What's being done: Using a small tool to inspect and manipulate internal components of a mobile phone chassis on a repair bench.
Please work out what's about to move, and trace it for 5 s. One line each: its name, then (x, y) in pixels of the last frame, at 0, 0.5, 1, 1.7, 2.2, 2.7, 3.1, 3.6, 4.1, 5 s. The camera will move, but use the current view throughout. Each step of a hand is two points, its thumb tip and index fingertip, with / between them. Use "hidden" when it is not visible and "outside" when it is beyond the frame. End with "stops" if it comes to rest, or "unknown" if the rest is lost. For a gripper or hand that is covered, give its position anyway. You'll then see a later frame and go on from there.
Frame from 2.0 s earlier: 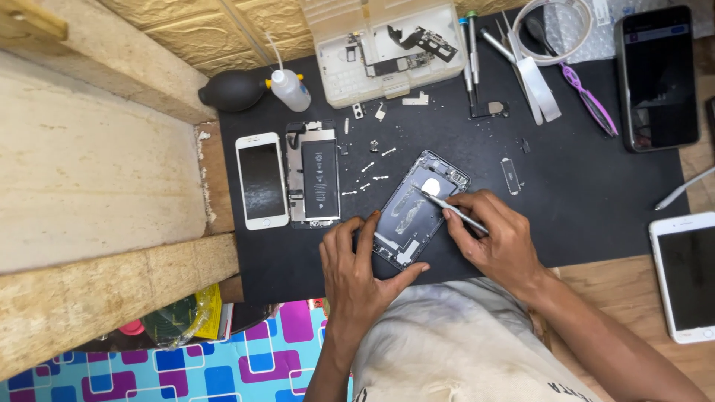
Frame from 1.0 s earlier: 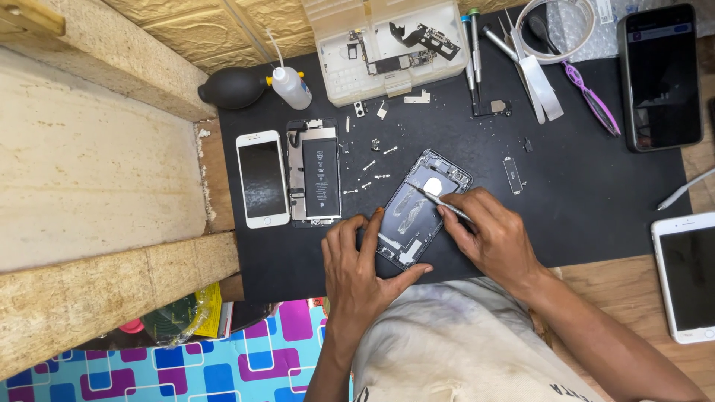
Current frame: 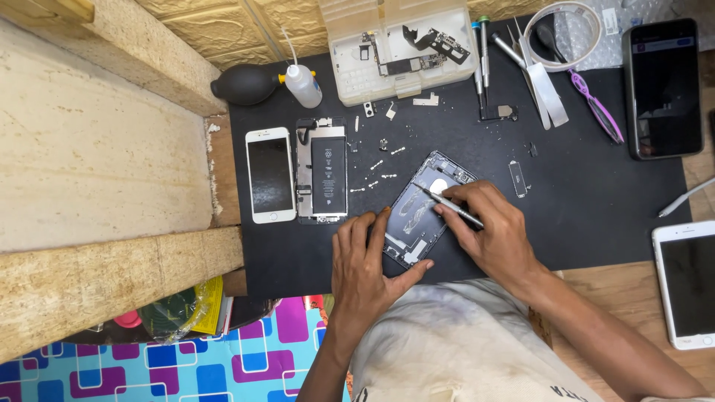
silver precision screwdriver with red cap: (454, 208) (454, 206) (455, 206) (457, 207) (459, 207) (461, 197) (449, 184) (449, 185) (476, 190) (475, 203)
left hand: (430, 261)/(388, 210) (430, 261)/(388, 211) (429, 261)/(389, 211) (430, 261)/(389, 210) (430, 261)/(389, 210) (429, 268)/(390, 217) (432, 253)/(383, 187) (443, 227)/(402, 169) (443, 222)/(399, 168) (439, 224)/(419, 191)
right hand: (439, 204)/(444, 198) (441, 202)/(443, 197) (440, 204)/(443, 198) (443, 205)/(445, 200) (444, 203)/(449, 201) (450, 194)/(449, 192) (438, 182)/(437, 178) (435, 186)/(434, 181) (458, 187)/(458, 180) (461, 199)/(462, 199)

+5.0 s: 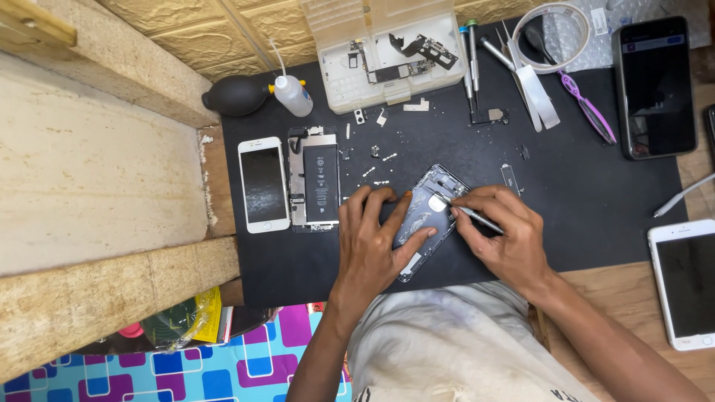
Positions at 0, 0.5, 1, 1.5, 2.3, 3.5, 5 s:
right hand: (452, 206)/(453, 206) (452, 206)/(452, 207) (454, 203)/(455, 205) (455, 200)/(454, 199) (450, 201)/(449, 199) (450, 200)/(454, 193) (439, 191)/(433, 185)

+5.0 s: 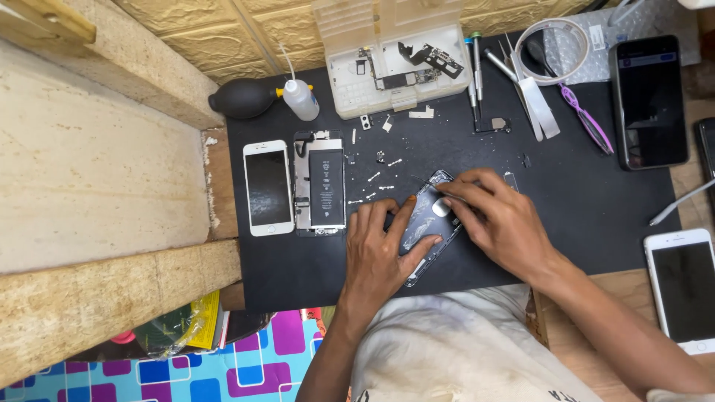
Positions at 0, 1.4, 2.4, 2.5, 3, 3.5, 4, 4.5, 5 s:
silver precision screwdriver with red cap: (467, 205) hidden (480, 204) stops
right hand: (448, 195)/(442, 189) (440, 187)/(414, 175) (473, 201)/(466, 194) (473, 201)/(467, 194) (473, 202)/(466, 193) (468, 202)/(466, 194) stops

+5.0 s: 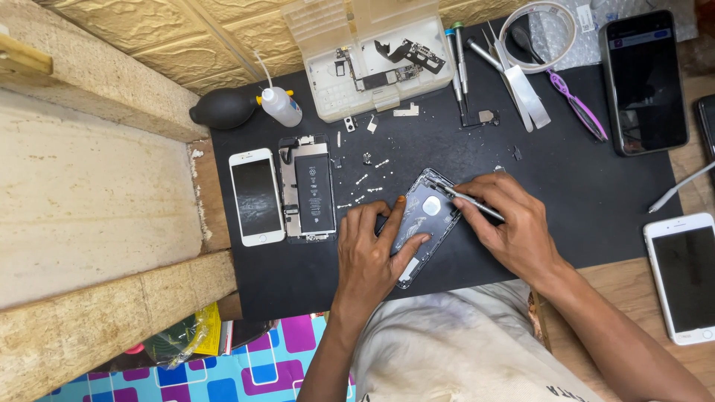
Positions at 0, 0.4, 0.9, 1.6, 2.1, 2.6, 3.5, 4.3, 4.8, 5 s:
silver precision screwdriver with red cap: (470, 200) (473, 203) (464, 201) (428, 186) (448, 186) (470, 186) (462, 212) (469, 205) stops
right hand: (455, 197)/(454, 189) (455, 198)/(454, 194) (450, 195)/(445, 193) (430, 190)/(416, 181) (429, 187)/(406, 176) (457, 188)/(453, 176) (453, 209)/(447, 205) (459, 202)/(451, 196) stops

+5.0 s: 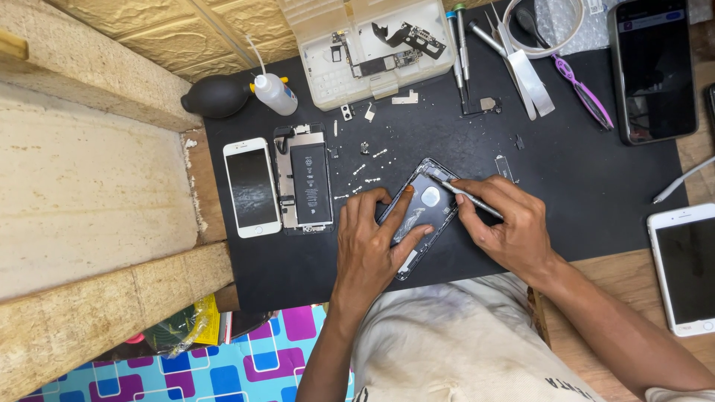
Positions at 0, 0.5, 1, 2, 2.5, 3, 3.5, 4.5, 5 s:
dark gray phone chassis: (419, 219) (419, 219) (422, 219) (423, 225) (423, 226) (425, 224) (424, 224) (429, 235) (428, 235)
silver precision screwdriver with red cap: (468, 198) (469, 197) (499, 169) (578, 110) (563, 103) (554, 108) stops
left hand: (430, 229)/(411, 193) (430, 229)/(409, 193) (431, 229)/(407, 191) (429, 233)/(403, 190) (433, 237)/(402, 192) (442, 287)/(391, 205) (427, 271)/(388, 216) (439, 284)/(400, 236) (401, 204)/(402, 201)
right hand: (457, 192)/(451, 186) (460, 192)/(453, 188) (509, 169)/(499, 157) (579, 125)/(585, 103) (569, 123)/(578, 110) (478, 241)/(479, 225) (520, 212)/(520, 205) (449, 233)/(452, 205) (428, 193)/(432, 182)

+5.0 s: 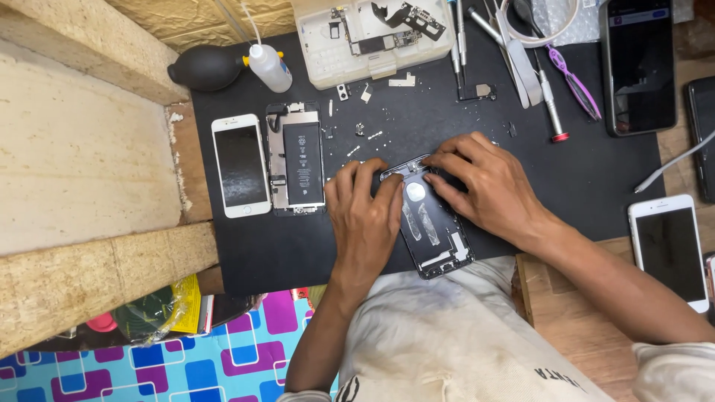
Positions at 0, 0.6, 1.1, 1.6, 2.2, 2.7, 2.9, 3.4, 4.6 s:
dark gray phone chassis: (426, 217) (426, 216) (424, 216) (424, 215) (425, 214) (425, 217) (426, 216) (426, 216) (389, 213)
left hand: (400, 184)/(400, 181) (398, 182)/(402, 179) (398, 182)/(402, 181) (399, 182)/(401, 181) (398, 183)/(400, 180) (396, 184)/(398, 181) (402, 191)/(393, 171) (425, 237)/(388, 204) (370, 198)/(391, 189)
right hand: (427, 174)/(431, 164) (425, 174)/(429, 166) (420, 174)/(423, 170) (422, 173)/(425, 170) (456, 161)/(445, 160) (426, 178)/(427, 170) (424, 176)/(426, 172) (424, 177)/(429, 175) (438, 214)/(443, 209)

